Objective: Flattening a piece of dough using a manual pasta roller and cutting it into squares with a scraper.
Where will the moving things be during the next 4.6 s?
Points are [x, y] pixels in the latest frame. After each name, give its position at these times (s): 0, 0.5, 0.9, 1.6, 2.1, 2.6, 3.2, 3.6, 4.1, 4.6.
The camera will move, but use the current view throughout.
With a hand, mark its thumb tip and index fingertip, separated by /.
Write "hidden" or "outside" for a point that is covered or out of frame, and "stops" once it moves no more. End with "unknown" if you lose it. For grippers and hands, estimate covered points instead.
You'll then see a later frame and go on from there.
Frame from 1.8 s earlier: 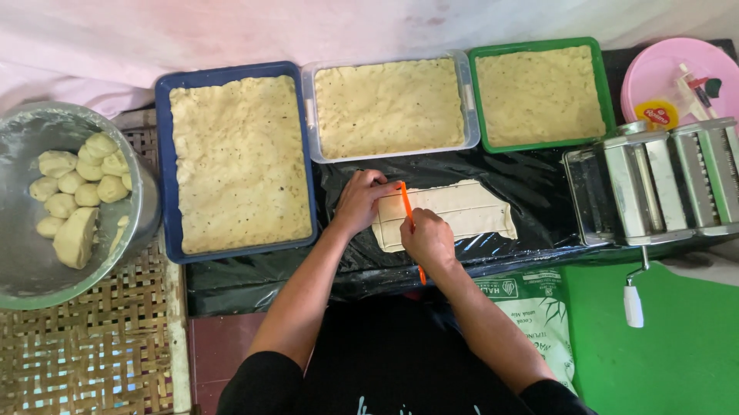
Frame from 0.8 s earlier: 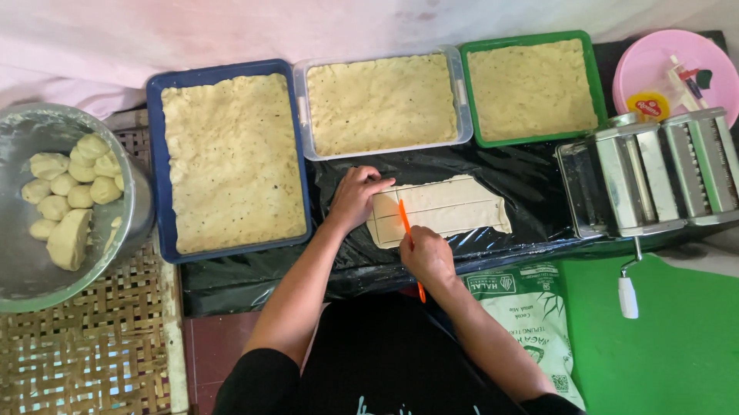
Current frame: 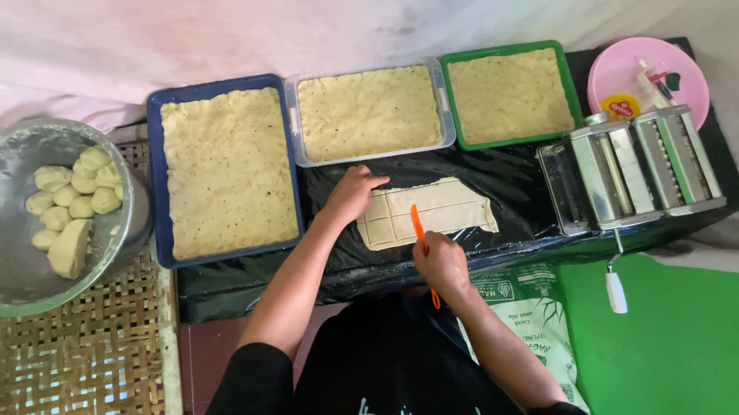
orange plastic scraper: [420, 233] [423, 206] [421, 204] [421, 204] [420, 205] [425, 235] [446, 227] [447, 203] [441, 197] [441, 196]
left hand: [366, 191]/[388, 183] [387, 185]/[408, 180] [387, 186]/[407, 183] [388, 188]/[405, 184] [387, 185]/[405, 184] [384, 182]/[407, 182] [390, 180]/[413, 179] [411, 177]/[433, 175] stops
right hand: [420, 245]/[429, 253] [427, 217]/[432, 226] [423, 216]/[430, 223] [423, 215]/[430, 222] [423, 218]/[427, 224] [427, 248]/[432, 255] [446, 238]/[453, 248] [449, 212]/[457, 221] [444, 207]/[449, 214] [442, 207]/[448, 215]

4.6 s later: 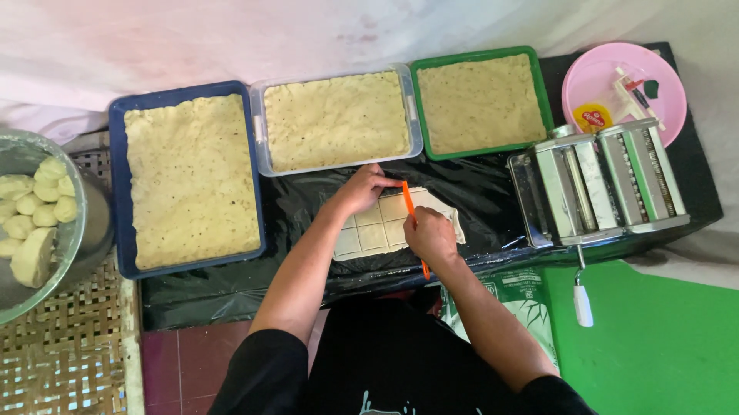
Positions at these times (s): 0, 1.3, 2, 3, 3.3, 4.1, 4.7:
orange plastic scraper: [411, 207] [420, 251] [449, 215] [447, 212] [467, 219] [450, 226] [449, 226]
left hand: [383, 185]/[401, 185] [382, 183]/[402, 184] [412, 184]/[431, 184] stops
right hand: [412, 219]/[418, 226] [422, 266]/[428, 274] [448, 225]/[457, 236] [448, 223]/[455, 232] [466, 232]/[473, 242] [450, 238]/[459, 248] [449, 238]/[457, 248]

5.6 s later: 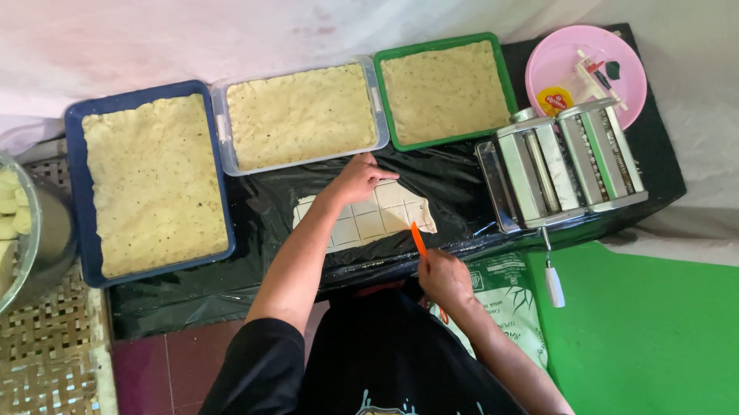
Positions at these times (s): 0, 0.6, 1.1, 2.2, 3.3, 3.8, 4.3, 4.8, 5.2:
orange plastic scraper: [420, 246] [419, 165] [397, 175] stops
dough trimmings: hidden hidden hidden hidden hidden [297, 188] [313, 181] [319, 184] [324, 182]
left hand: [379, 177]/[398, 176] [313, 213]/[326, 194] [279, 230]/[283, 214] [285, 225]/[288, 212] [276, 227]/[276, 210] stops
right hand: [420, 261]/[430, 269] [435, 178]/[435, 152] [418, 199]/[421, 186] [302, 191]/[304, 190] [293, 192]/[300, 193] [295, 187]/[295, 183] [314, 176]/[307, 171] [322, 181]/[313, 188] [327, 181]/[327, 183]

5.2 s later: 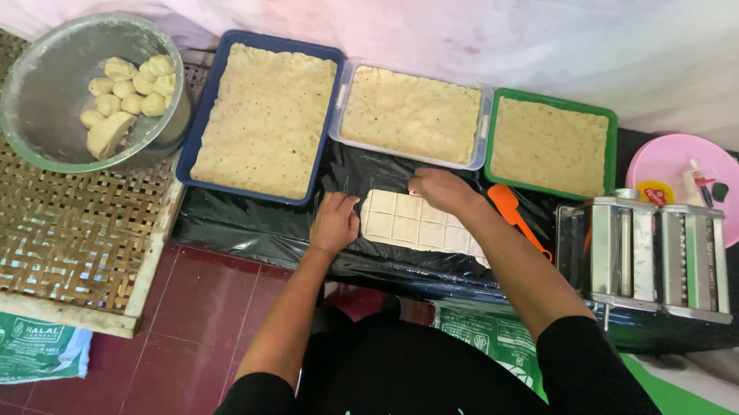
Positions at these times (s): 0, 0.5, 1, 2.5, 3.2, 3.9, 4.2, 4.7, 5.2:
dough trimmings: [415, 193] [419, 194] [426, 195] [449, 196] hidden hidden hidden hidden hidden
right hand: [418, 193]/[417, 195] [420, 193]/[422, 196] [425, 192]/[419, 193] [458, 192]/[449, 196] [453, 197]/[438, 201] [444, 197]/[447, 195] [444, 200]/[443, 200] [458, 198]/[451, 200] [458, 198]/[449, 201]

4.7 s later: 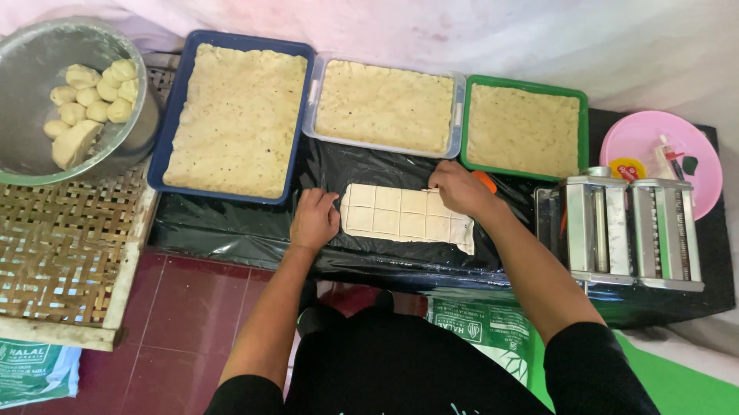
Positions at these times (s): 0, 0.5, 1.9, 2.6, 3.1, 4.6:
dough trimmings: hidden hidden [447, 191] [453, 193] [472, 212] [448, 206]
right hand: [438, 188]/[431, 190] [438, 189]/[429, 192] [447, 196]/[432, 183] [454, 192]/[451, 194] [472, 213]/[468, 209] [450, 207]/[443, 200]

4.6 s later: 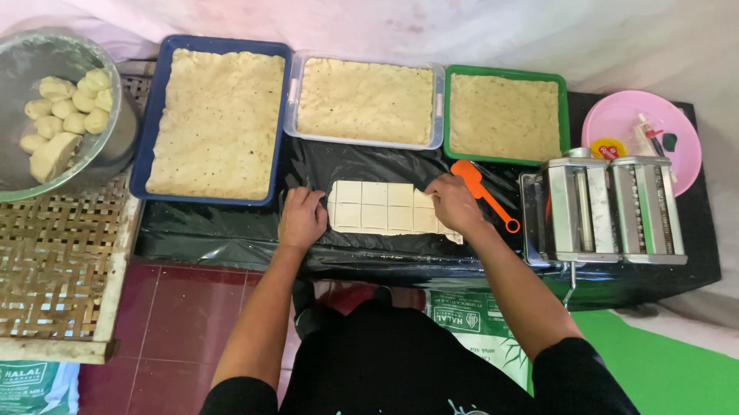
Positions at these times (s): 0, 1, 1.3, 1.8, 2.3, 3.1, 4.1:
dough trimmings: [433, 198] [443, 215] [447, 220] [446, 226] [447, 233] [448, 243] [457, 201]
right hand: [435, 199]/[428, 194] [434, 206]/[440, 203] [448, 209]/[437, 188] [454, 231]/[442, 218] [463, 250]/[446, 227] [461, 252]/[450, 250] [370, 201]/[366, 193]

